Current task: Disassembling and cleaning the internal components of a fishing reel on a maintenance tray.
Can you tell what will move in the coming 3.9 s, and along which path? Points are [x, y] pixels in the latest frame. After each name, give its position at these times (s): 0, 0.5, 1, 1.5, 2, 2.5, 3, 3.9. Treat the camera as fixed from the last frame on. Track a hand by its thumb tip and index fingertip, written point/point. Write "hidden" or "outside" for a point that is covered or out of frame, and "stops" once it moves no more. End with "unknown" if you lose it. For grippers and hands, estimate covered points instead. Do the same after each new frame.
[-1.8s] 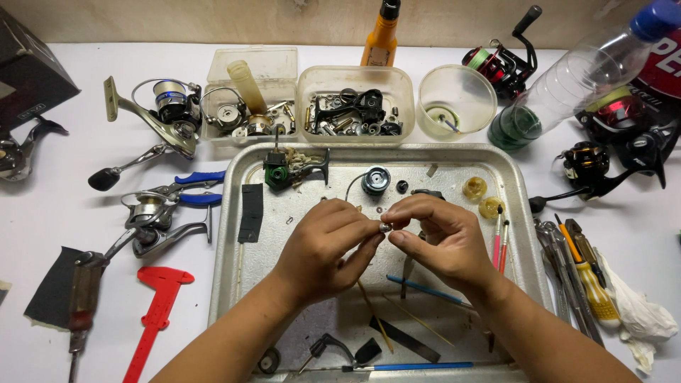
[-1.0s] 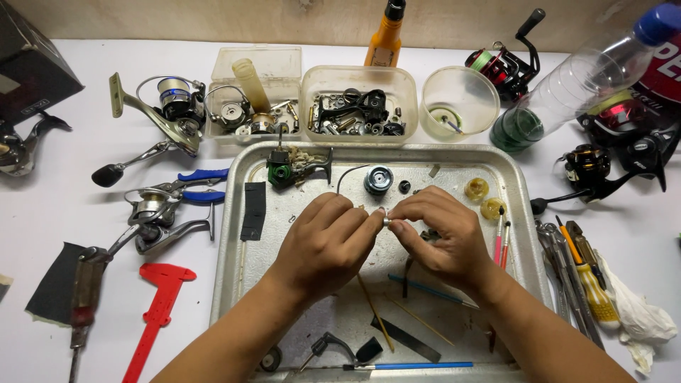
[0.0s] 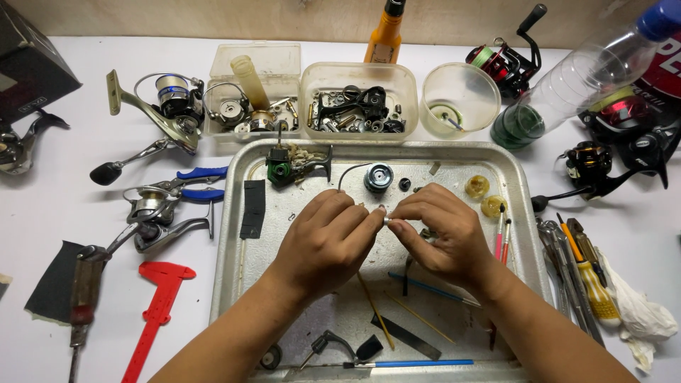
right hand: [389, 218]/[387, 220] [387, 216]/[386, 215] [386, 219]/[386, 215] [399, 214]/[405, 231] [390, 215]/[387, 210] [389, 218]/[387, 217] stops

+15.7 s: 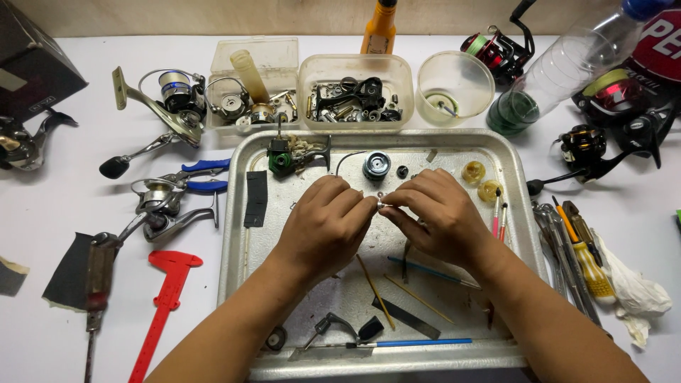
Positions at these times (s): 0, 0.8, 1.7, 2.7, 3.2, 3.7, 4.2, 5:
curved bail wire with silver line roller: [381, 204] [314, 161] [324, 187] [350, 190] [376, 208] [377, 210] [378, 212] [371, 208]
left hand: [371, 200]/[370, 205] [322, 167]/[332, 162] [314, 175]/[327, 210] [350, 195]/[359, 201] [372, 208]/[368, 208] [372, 205]/[362, 211] [372, 204]/[361, 213] [367, 207]/[363, 208]
right hand: [383, 203]/[383, 201] [409, 183]/[400, 182] [399, 188]/[392, 177] [394, 200]/[383, 190] [383, 208]/[378, 205] [381, 209]/[380, 207] [380, 210]/[379, 212] [472, 182]/[467, 195]

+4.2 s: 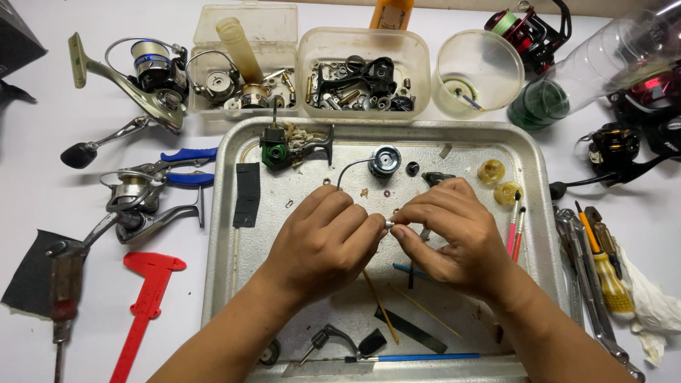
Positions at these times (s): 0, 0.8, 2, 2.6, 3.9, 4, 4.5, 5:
pink-handled paintbrush: [512, 233] [512, 233] [512, 233] [512, 233] [512, 233] [512, 233] [533, 242] [635, 231]
right hand: [392, 223]/[391, 224] [504, 196]/[493, 208] [389, 235]/[396, 226] [426, 259]/[431, 265] [517, 244]/[532, 220] [510, 242]/[528, 222] [518, 242]/[513, 234] [571, 211]/[578, 206]

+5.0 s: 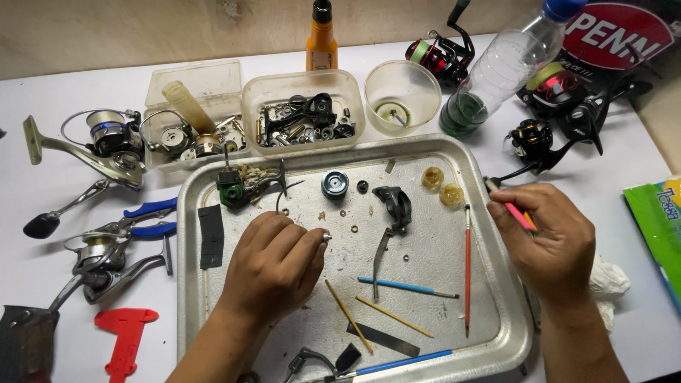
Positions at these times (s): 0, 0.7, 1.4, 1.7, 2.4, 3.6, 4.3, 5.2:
pink-handled paintbrush: [514, 211] [488, 192] [488, 189] [489, 187] [435, 192] [359, 214] [361, 222] [368, 218]
left hand: [322, 239]/[318, 237] [323, 238]/[319, 238] [323, 238]/[319, 238] [324, 236]/[318, 238] [323, 240]/[323, 238] [324, 237]/[316, 251] [326, 234]/[321, 243] [324, 231]/[327, 236]
right hand: [493, 202]/[497, 197] [477, 194]/[479, 187] [477, 191]/[480, 186] [478, 190]/[480, 184] [450, 186]/[442, 181] [398, 214]/[396, 208] [400, 221]/[399, 216] [398, 216]/[396, 211]

